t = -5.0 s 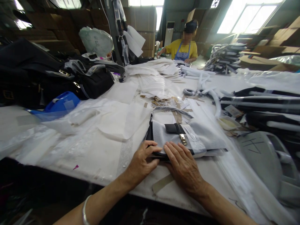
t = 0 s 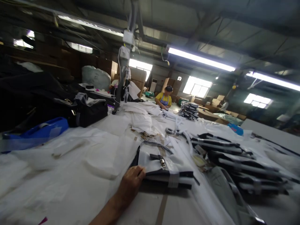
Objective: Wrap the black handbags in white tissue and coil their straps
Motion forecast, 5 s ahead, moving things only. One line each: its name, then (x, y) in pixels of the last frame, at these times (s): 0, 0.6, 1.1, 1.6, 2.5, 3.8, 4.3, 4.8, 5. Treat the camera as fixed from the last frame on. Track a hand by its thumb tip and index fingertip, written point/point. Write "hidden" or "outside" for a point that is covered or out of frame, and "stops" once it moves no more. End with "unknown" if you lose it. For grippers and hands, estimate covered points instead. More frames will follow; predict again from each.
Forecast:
black handbag wrapped in white tissue: (162, 167) (164, 165) (161, 155) (159, 150) (160, 147) (153, 139) (160, 148) (163, 164) (161, 166)
clear plastic strip: hidden hidden hidden hidden (161, 217) (148, 194) (148, 196) (148, 202) (148, 202)
left hand: (138, 176)/(147, 172) (141, 170)/(143, 162) (139, 167)/(139, 160) (137, 165)/(137, 159) (137, 165)/(136, 158) (134, 162)/(132, 157) (134, 167)/(137, 158) (145, 176)/(148, 174) (146, 178)/(147, 176)

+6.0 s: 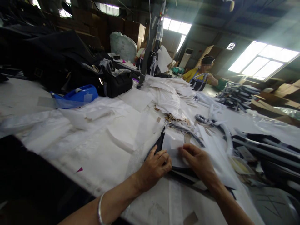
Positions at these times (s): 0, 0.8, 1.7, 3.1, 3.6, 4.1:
black handbag wrapped in white tissue: (190, 161) (192, 166) (197, 167) (194, 168) stops
clear plastic strip: (175, 178) (178, 177) (179, 181) (180, 170) (180, 174) (176, 179)
left hand: (168, 165)/(172, 162) (168, 168)/(174, 165) (172, 174)/(179, 172) (177, 178)/(178, 175) (177, 178)/(178, 175) (177, 178)/(177, 180)
right hand: (179, 149)/(179, 149) (180, 176)/(174, 173) (184, 215)/(172, 205) (189, 196)/(179, 193) (184, 203)/(178, 200) (182, 205)/(174, 205)

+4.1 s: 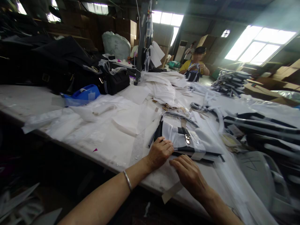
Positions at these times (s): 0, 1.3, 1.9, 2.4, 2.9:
clear plastic strip: (171, 149) (173, 138) (173, 138) (173, 136) (174, 135)
left hand: (173, 149)/(173, 151) (171, 143)/(171, 147) (169, 142)/(171, 139) (177, 156)/(178, 147) (174, 155)/(177, 147)
right hand: (175, 164)/(170, 165) (174, 141)/(174, 145) (173, 140)/(173, 144) (174, 141)/(173, 143) (182, 136)/(179, 137)

